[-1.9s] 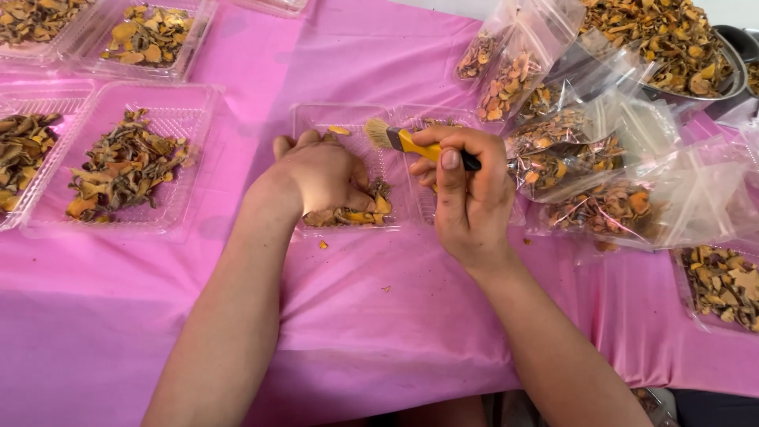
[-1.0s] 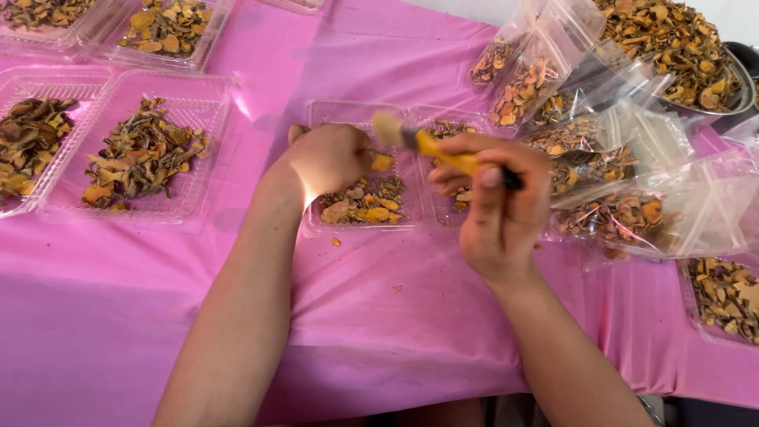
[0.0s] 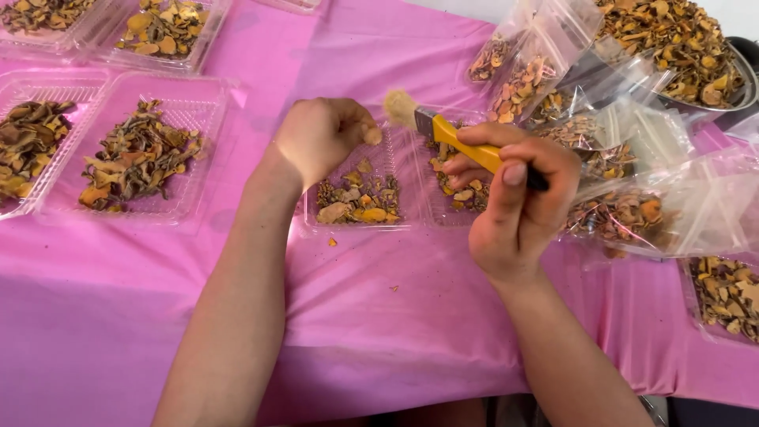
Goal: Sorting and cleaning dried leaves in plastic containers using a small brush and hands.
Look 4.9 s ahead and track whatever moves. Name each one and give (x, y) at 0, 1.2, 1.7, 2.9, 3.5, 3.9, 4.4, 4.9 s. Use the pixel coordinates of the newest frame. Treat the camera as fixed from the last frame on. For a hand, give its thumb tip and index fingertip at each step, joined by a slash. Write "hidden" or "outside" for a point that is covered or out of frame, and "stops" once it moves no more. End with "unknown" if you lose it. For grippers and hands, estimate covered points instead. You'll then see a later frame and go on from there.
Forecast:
yellow-handled brush: (463, 140) (441, 154) (438, 169) (419, 173) (433, 158) stops
tan dried leaf piece: hidden (374, 134) (367, 116) (367, 132) (356, 130) (356, 130) hidden hidden
left hand: (354, 127)/(371, 131) (364, 145)/(359, 149) (353, 119)/(367, 119) (358, 143)/(368, 139) (325, 112)/(339, 90) (369, 218)/(357, 200) (371, 170)/(366, 169) (363, 179)/(373, 171)
right hand: (514, 169)/(512, 154) (481, 170)/(465, 164) (483, 168)/(465, 153) (457, 171)/(442, 170) (460, 167)/(455, 157) (462, 159)/(451, 160) (472, 164)/(459, 161) (474, 183)/(468, 174)

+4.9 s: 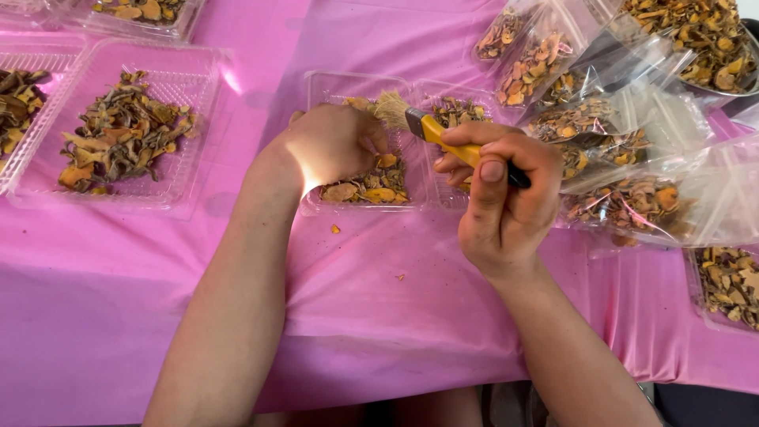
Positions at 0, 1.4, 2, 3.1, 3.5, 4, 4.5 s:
yellow-handled brush: (451, 140) (482, 152) (493, 136) (439, 136) (454, 134) (454, 132) (444, 143)
small round orange leaf piece: (387, 160) (387, 160) (387, 160) (387, 160) (387, 160) (385, 123) (382, 77)
left hand: (367, 162)/(377, 154) (361, 102)/(380, 63) (318, 53)/(349, 34) (384, 68)/(391, 74) (382, 139)/(367, 128) (384, 125)/(385, 133) (376, 88)/(389, 92)
right hand: (498, 167)/(488, 157) (549, 151)/(532, 144) (536, 141)/(516, 125) (476, 151)/(474, 136) (492, 145)/(487, 134) (490, 149)/(482, 139) (492, 152)/(487, 139)

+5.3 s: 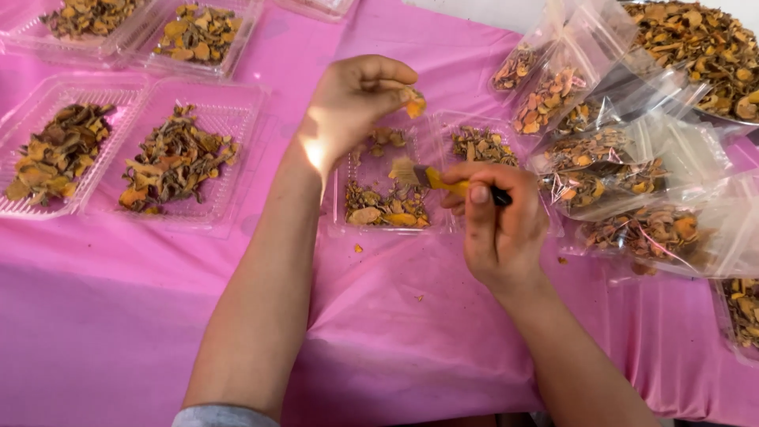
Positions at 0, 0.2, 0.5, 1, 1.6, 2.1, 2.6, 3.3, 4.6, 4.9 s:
yellow-handled brush: (448, 181) (462, 174) (478, 170) (470, 172) (499, 154) (488, 177) (479, 174) (486, 173) (522, 157) (507, 160)
small round orange leaf piece: (414, 104) (390, 132) hidden hidden hidden hidden hidden hidden hidden hidden
long orange dried leaf piece: (402, 219) (402, 219) (402, 219) (402, 219) (402, 219) (402, 219) (402, 219) hidden (413, 134) (413, 121)
left hand: (402, 106)/(414, 87) (375, 116)/(391, 105) (392, 156)/(394, 146) (377, 177)/(382, 184) (410, 133)/(416, 132) (413, 130)/(417, 127) (411, 114)/(415, 110) (406, 224)/(392, 207) (404, 120)/(411, 127) (404, 123)/(423, 126)
right hand: (479, 197)/(479, 183) (498, 195)/(499, 183) (514, 193)/(515, 178) (508, 194)/(506, 178) (561, 184)/(557, 171) (559, 173)/(550, 168) (542, 162)/(531, 159) (540, 159)/(529, 157) (600, 160)/(588, 157) (576, 168)/(566, 161)

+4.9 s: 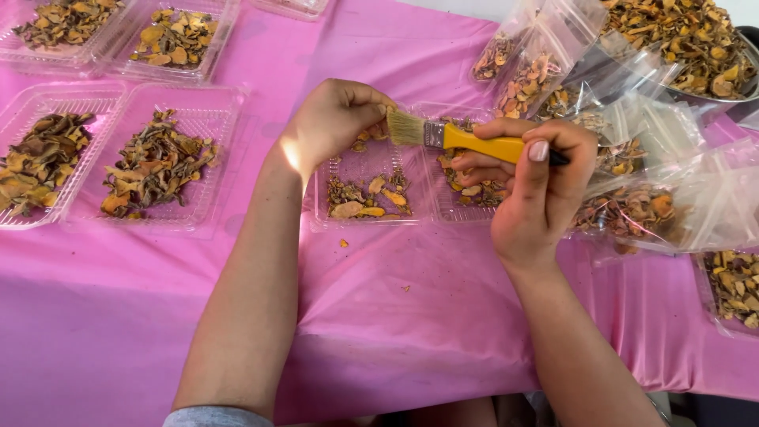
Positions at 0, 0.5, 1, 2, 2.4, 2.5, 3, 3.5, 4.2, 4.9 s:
yellow-handled brush: (477, 142) (457, 169) (459, 160) (479, 151) (489, 135) (484, 136) (459, 151) (465, 154) (443, 179) (429, 174)
long orange dried leaf piece: (389, 109) (382, 116) (365, 119) hidden hidden hidden hidden hidden hidden hidden
yellow-tan dried leaf piece: (376, 185) (376, 185) (376, 185) (389, 114) (397, 116) (397, 118) hidden hidden hidden hidden
narrow orange dried leaf piece: (395, 198) (395, 198) (395, 198) (395, 198) (395, 198) (395, 198) (395, 198) (395, 198) (383, 143) (388, 99)
left hand: (381, 113)/(401, 115) (368, 109)/(382, 110) (339, 111)/(356, 116) (387, 110)/(389, 117) (396, 115)/(410, 113) (394, 113)/(413, 107) (386, 101)/(397, 84) (377, 154)/(372, 149) (383, 140)/(394, 143) (380, 88)/(398, 78)
right hand: (542, 146)/(535, 140) (500, 160)/(491, 155) (497, 161)/(492, 155) (543, 151)/(531, 144) (561, 139)/(552, 134) (550, 141)/(543, 135) (515, 157)/(509, 148) (508, 155)/(503, 150) (493, 173)/(481, 166) (470, 177)/(459, 165)

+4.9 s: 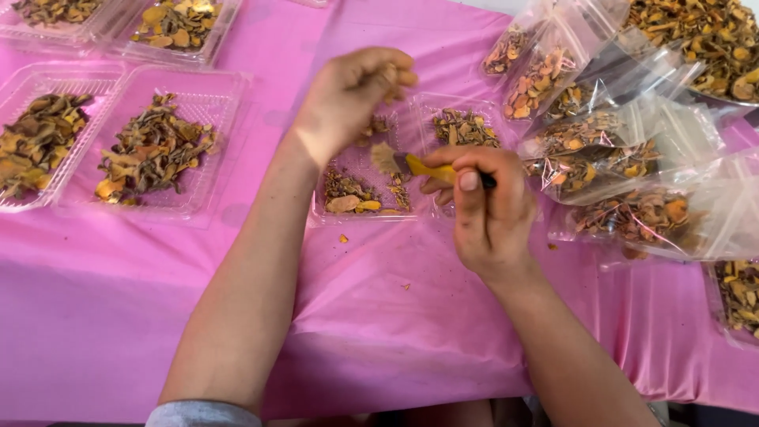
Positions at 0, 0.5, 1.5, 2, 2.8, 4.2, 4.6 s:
yellow-handled brush: (433, 171) (453, 155) (430, 175) (470, 153) (458, 158) (470, 166) (479, 154)
oval tan dried leaf piece: (343, 204) (343, 204) (370, 122) (362, 103) hidden hidden hidden
thin dried leaf piece: hidden hidden hidden hidden hidden (380, 123) (379, 85)
left hand: (385, 80)/(405, 70) (344, 181)/(340, 183) (351, 113)/(380, 86) (343, 98)/(380, 70) (355, 187)/(346, 183) (363, 122)/(360, 137) (369, 89)/(376, 102)
right hand: (476, 175)/(465, 162) (497, 160)/(491, 150) (472, 177)/(461, 169) (535, 165)/(523, 155) (510, 152)/(499, 149) (560, 162)/(541, 157) (558, 149)/(547, 145)

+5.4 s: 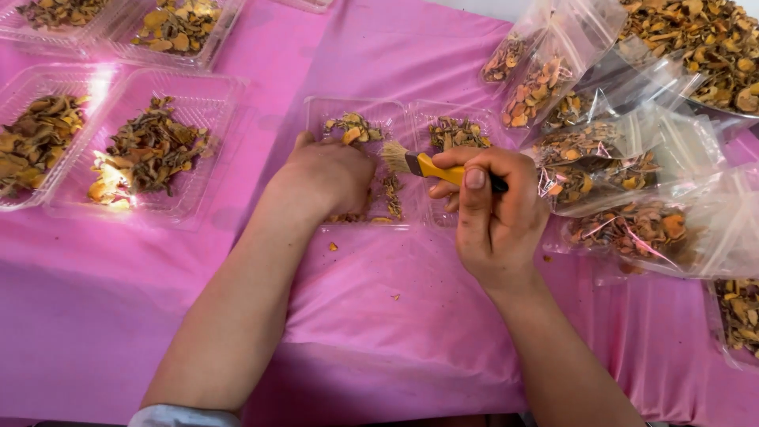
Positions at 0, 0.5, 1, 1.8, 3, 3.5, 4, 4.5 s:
yellow-handled brush: (442, 170) (435, 180) (468, 156) (437, 182) (450, 172) (465, 176) (463, 177) (495, 156)
slender yellow dried leaf piece: (365, 144) (374, 101) (376, 124) hidden hidden hidden hidden hidden
left hand: (352, 196)/(356, 195) (372, 109)/(383, 105) (381, 109)/(388, 108) (316, 129)/(311, 114) (334, 208)/(338, 205) (350, 194)/(349, 200) (343, 202)/(342, 204) (377, 168)/(373, 177)
right hand: (477, 176)/(474, 170) (495, 173)/(489, 169) (548, 164)/(537, 159) (478, 170)/(474, 168) (509, 158)/(498, 157) (520, 160)/(507, 161) (517, 158)/(504, 160) (564, 155)/(555, 150)

